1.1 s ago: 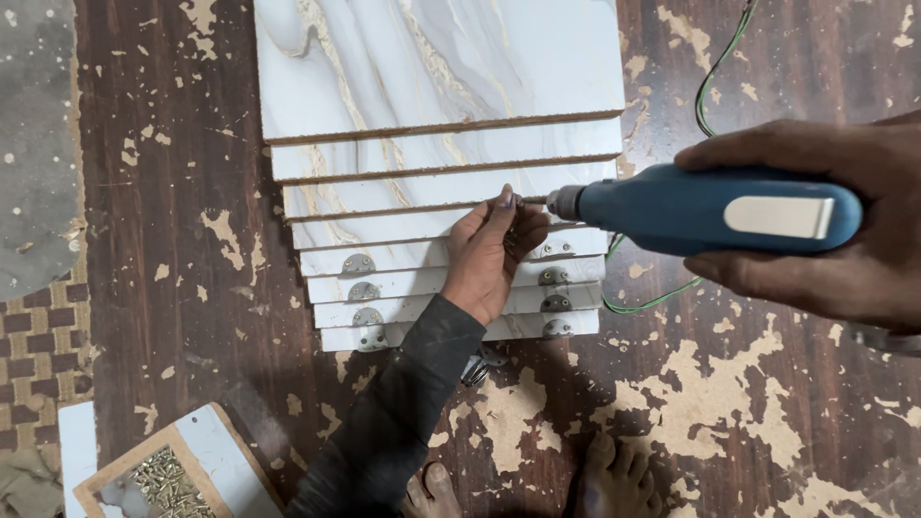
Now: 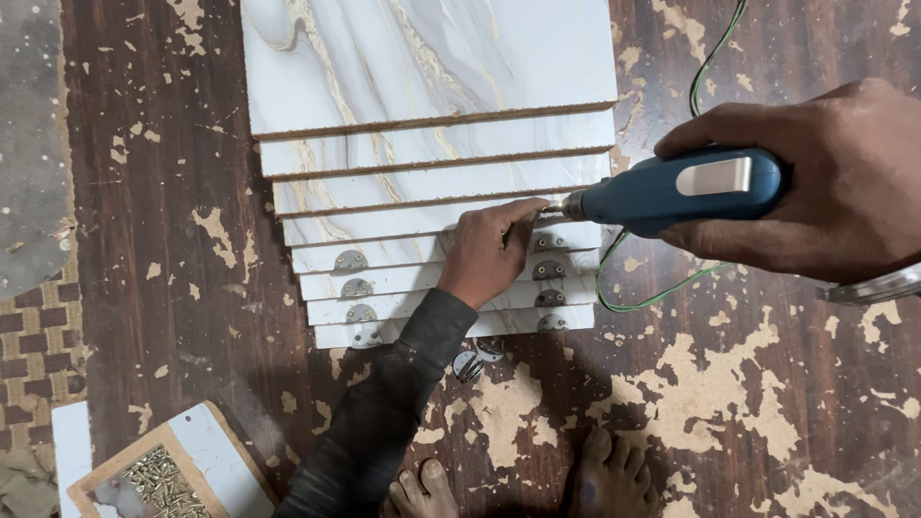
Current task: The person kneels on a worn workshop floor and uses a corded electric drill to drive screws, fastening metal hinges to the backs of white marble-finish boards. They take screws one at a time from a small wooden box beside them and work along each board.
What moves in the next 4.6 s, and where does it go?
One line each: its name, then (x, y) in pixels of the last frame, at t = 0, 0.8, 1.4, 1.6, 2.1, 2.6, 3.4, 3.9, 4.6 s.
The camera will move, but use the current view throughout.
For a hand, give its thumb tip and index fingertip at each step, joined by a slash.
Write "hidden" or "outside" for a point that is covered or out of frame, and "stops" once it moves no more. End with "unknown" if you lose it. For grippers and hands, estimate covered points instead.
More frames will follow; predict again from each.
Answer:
blue corded electric drill: (676, 194) (670, 199) (588, 211) (579, 216) (613, 244) (534, 316) (494, 354) (504, 353) (507, 371)
left hand: (527, 223)/(546, 198) (527, 225)/(547, 198) (484, 218)/(511, 229) (490, 214)/(515, 220) (460, 227)/(469, 220) (398, 258)/(418, 263) (374, 281)/(391, 281) (368, 278)/(387, 287) (361, 284)/(391, 292)
right hand: (687, 243)/(679, 146) (674, 254)/(653, 156) (624, 233)/(612, 172) (629, 195)/(611, 186) (615, 295)/(587, 208) (544, 373)/(516, 278) (513, 410)/(485, 312) (521, 411)/(496, 314) (529, 428)/(500, 335)

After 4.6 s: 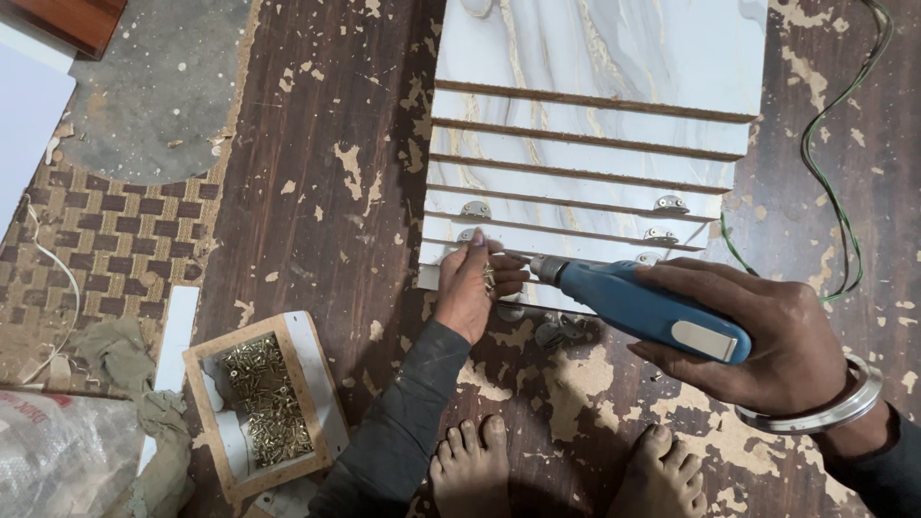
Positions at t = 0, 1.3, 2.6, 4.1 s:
blue corded electric drill: (645, 308) (645, 320) (650, 324) (668, 239)
left hand: (477, 234)/(499, 250) (494, 248)/(509, 236) (498, 239)/(511, 239) (486, 200)/(481, 191)
right hand: (655, 362)/(646, 274) (648, 375)/(645, 285) (647, 370)/(654, 293) (676, 272)/(680, 193)

